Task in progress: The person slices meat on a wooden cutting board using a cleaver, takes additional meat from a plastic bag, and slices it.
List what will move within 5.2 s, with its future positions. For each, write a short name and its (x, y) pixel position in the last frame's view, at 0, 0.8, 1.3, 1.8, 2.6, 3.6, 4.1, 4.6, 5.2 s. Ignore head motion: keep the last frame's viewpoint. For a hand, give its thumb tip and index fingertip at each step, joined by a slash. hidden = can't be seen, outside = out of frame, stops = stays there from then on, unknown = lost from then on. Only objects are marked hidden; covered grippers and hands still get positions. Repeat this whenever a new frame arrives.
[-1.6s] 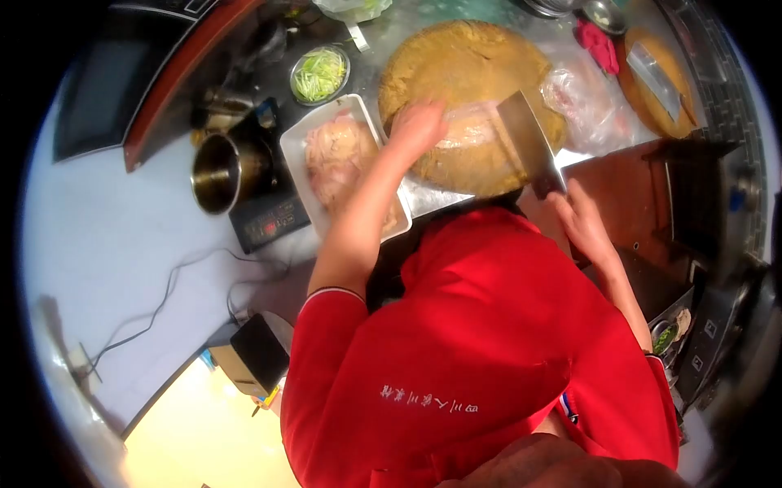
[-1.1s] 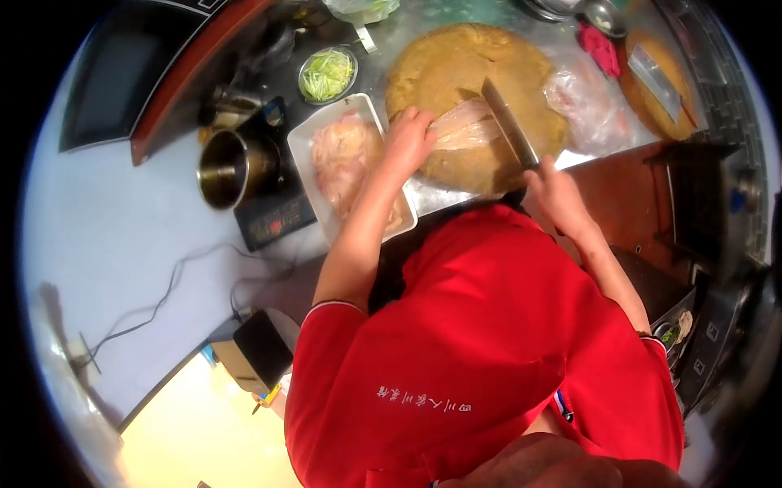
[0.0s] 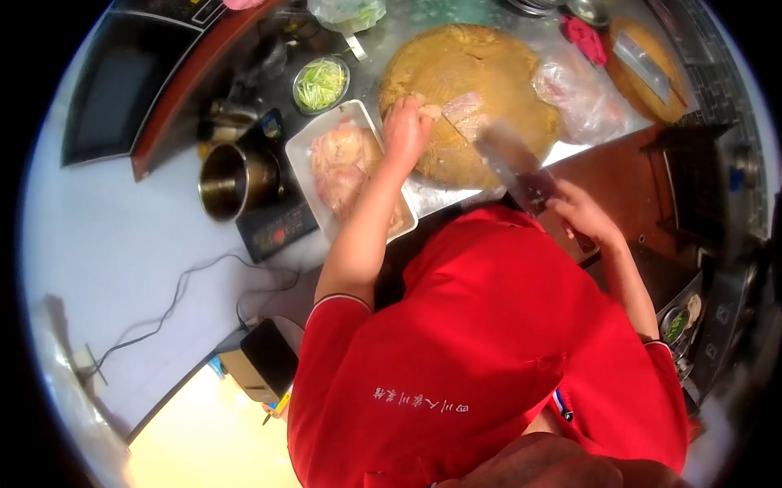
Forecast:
steel cleaver with dark handle: (516, 167) (443, 146) (503, 128) (671, 150) (655, 149) (649, 141) (655, 147) stops
pale scored meat piece: (459, 115) (428, 136) hidden hidden hidden hidden hidden hidden hidden
clear plastic bag of meat: (579, 99) (579, 99) (579, 99) (594, 96) (590, 93) (632, 92) (569, 95) (575, 91) (585, 94)
left hand: (425, 118)/(420, 107) (427, 124)/(407, 102) (309, 183)/(303, 179) (580, 113)/(583, 109) (603, 77)/(602, 67) (653, 99)/(657, 97) (584, 76)/(580, 69) (579, 92)/(576, 88) (581, 122)/(578, 122)
right hand: (550, 202)/(544, 195) (459, 188)/(457, 180) (526, 181)/(526, 170) (660, 187)/(661, 183) (655, 187)/(657, 188) (652, 177)/(655, 179) (656, 182)/(657, 184) stops

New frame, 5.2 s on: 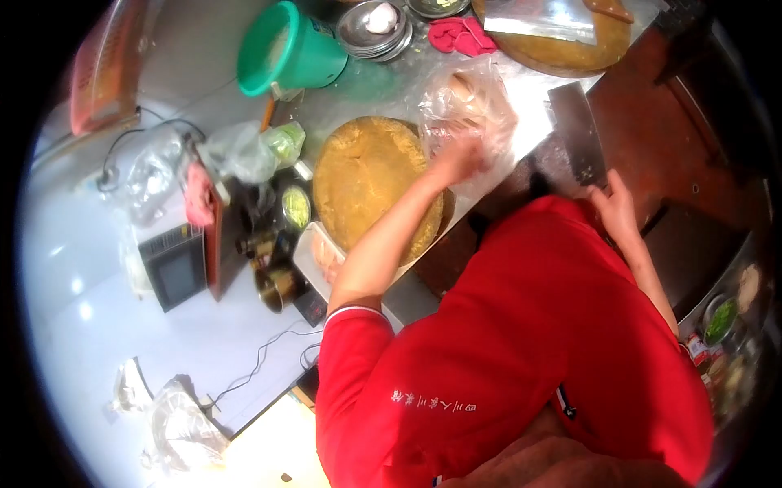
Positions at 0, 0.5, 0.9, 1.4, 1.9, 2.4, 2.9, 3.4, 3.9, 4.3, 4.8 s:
steel cleaver with dark handle: (577, 135) (578, 136) (575, 137) (571, 140) (572, 140) (559, 134) (472, 147) (387, 204) (387, 204) (387, 205) (385, 213)
stringy pale meat with tentacles: hidden hidden hidden hidden (472, 135) (406, 118) (368, 185) (365, 192) (367, 194) (368, 196) (372, 201)
left hand: (473, 157)/(473, 157) (475, 142)/(483, 124) (476, 141)/(477, 130) (478, 145)/(481, 137) (473, 146)/(477, 135) (416, 127)/(412, 104) (375, 211)/(373, 193) (370, 209)/(368, 204) (376, 209)/(373, 202) (368, 211)/(369, 206) (367, 214)/(367, 210)
right hand: (591, 187)/(598, 187) (591, 188)/(596, 185) (588, 189)/(596, 187) (586, 193)/(596, 192) (588, 194)/(598, 191) (575, 190)/(584, 187) (507, 204)/(518, 197) (429, 234)/(437, 221) (424, 230)/(431, 217) (424, 228)/(430, 216) (426, 236)/(427, 223)

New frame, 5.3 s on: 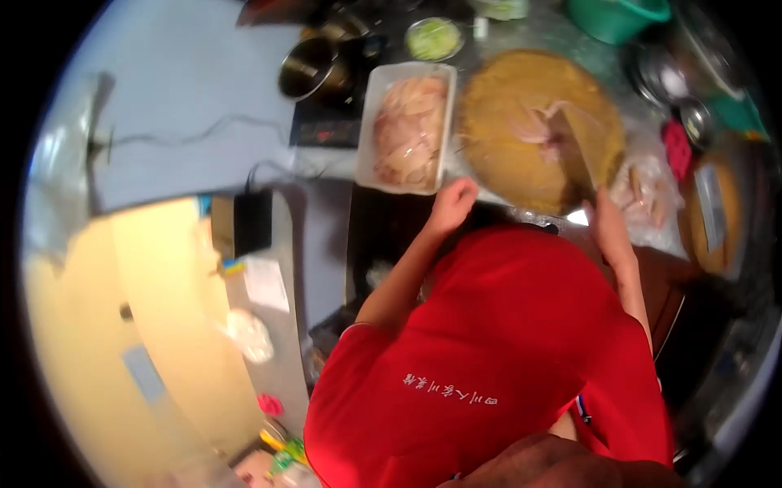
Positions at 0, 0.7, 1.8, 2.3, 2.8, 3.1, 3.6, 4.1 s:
steel cleaver with dark handle: (588, 149) (572, 157) (569, 165) (567, 161) (569, 152) (566, 160) (574, 141) (561, 143)
left hand: (469, 194)/(472, 195) (439, 215)/(442, 207) (546, 160)/(550, 153) (552, 160)/(560, 148) (544, 158)/(551, 149) (542, 158)/(548, 152) stops
right hand: (587, 202)/(596, 193) (584, 208)/(594, 202) (583, 223)/(592, 213) (586, 219)/(588, 212) (589, 208)/(592, 199) (589, 216)/(595, 207) (589, 195)/(598, 187) (586, 189)/(594, 182)

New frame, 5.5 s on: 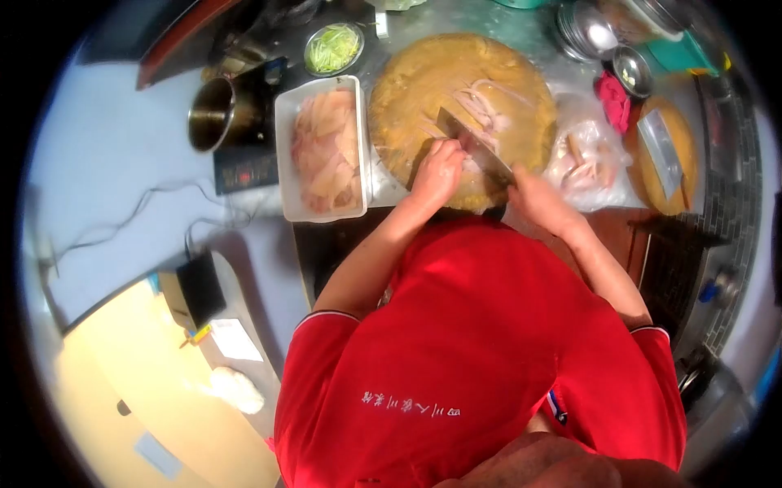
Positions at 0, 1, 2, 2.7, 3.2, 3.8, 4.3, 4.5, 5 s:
steel cleaver with dark handle: (475, 148) (514, 172) (471, 140) (481, 160) (486, 161) (468, 167) (535, 165) (532, 160) (522, 135)
stringy pale meat with tentacles: (481, 120) (476, 130) (478, 134) (476, 135) (473, 133) stops
left hand: (457, 161)/(464, 156) (456, 135)/(463, 125) (447, 146)/(448, 141) (432, 151)/(436, 144) (410, 166)/(414, 155) (402, 168)/(401, 163) (431, 101)/(435, 93) (429, 102)/(434, 97) (420, 126)/(421, 122)
right hand: (511, 189)/(516, 177) (525, 230)/(536, 210) (488, 194)/(499, 186) (498, 216)/(507, 210) (500, 218)/(511, 207) (486, 221)/(500, 214) (530, 205)/(534, 200) (525, 200)/(528, 195) (515, 188)/(524, 184)

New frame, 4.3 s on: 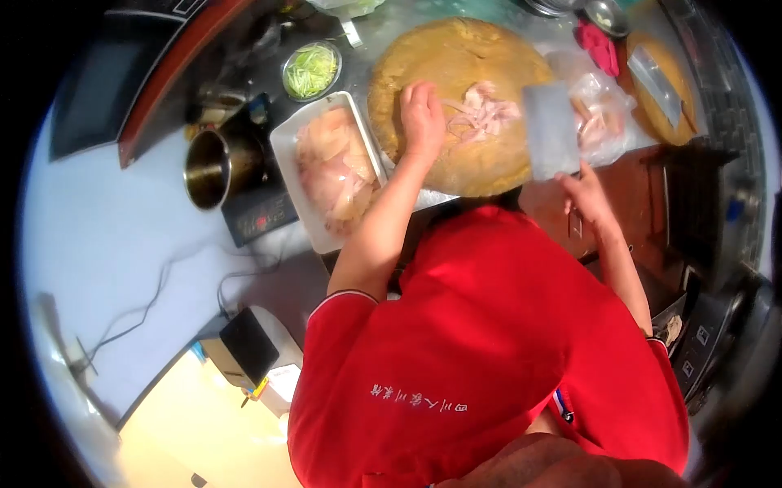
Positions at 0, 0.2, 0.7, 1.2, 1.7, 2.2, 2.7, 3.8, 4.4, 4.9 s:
steel cleaver with dark handle: (551, 132) (547, 128) (533, 106) (453, 145) (545, 132) (471, 128) (388, 147) (679, 190) (671, 181) (677, 199)
stringy pale meat with tentacles: (484, 113) (484, 113) (478, 112) (479, 115) (485, 111) (456, 109) (319, 190) hidden hidden hidden
flat pale meat slab: hidden hidden hidden hidden hidden hidden hidden (599, 110) (615, 119) (604, 112)
left hand: (431, 94)/(432, 85) (430, 96)/(432, 90) (427, 123)/(428, 119) (408, 149)/(410, 145) (461, 105)/(456, 91) (471, 114)/(459, 93) (321, 183)/(311, 176) (589, 97)/(587, 94) (611, 110)/(621, 111) (598, 105)/(604, 102)
right hand: (558, 173)/(560, 167) (552, 170)/(552, 163) (541, 160)/(548, 154) (488, 190)/(497, 176) (551, 174)/(552, 165) (479, 173)/(477, 164) (422, 185)/(424, 173) (666, 220)/(668, 222) (660, 214)/(663, 214) (663, 226)/(666, 227)

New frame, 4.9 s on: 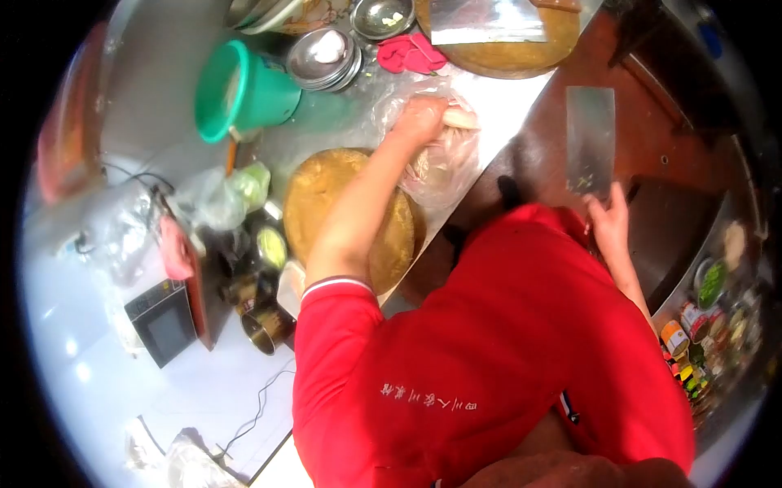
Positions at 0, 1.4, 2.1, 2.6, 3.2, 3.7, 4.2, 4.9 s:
steel cleaver with dark handle: (590, 142) (386, 228) (383, 220) (402, 228) (404, 229) (398, 232) (404, 235) (383, 236)
flat pale meat slab: (455, 118) (346, 240) (360, 254) (357, 251) (358, 249) (352, 251) stops
left hand: (440, 121)/(448, 108) (350, 249)/(351, 238) (374, 264)/(372, 255) (377, 263)/(375, 253) (377, 262)/(376, 247) (374, 263)/(374, 247) stops
right hand: (587, 194)/(594, 191) (428, 252)/(436, 237) (424, 252)/(431, 237) (435, 249)/(433, 236) (438, 249)/(433, 236) (432, 251)/(427, 239) (438, 255)/(432, 243) (416, 252)/(412, 242)

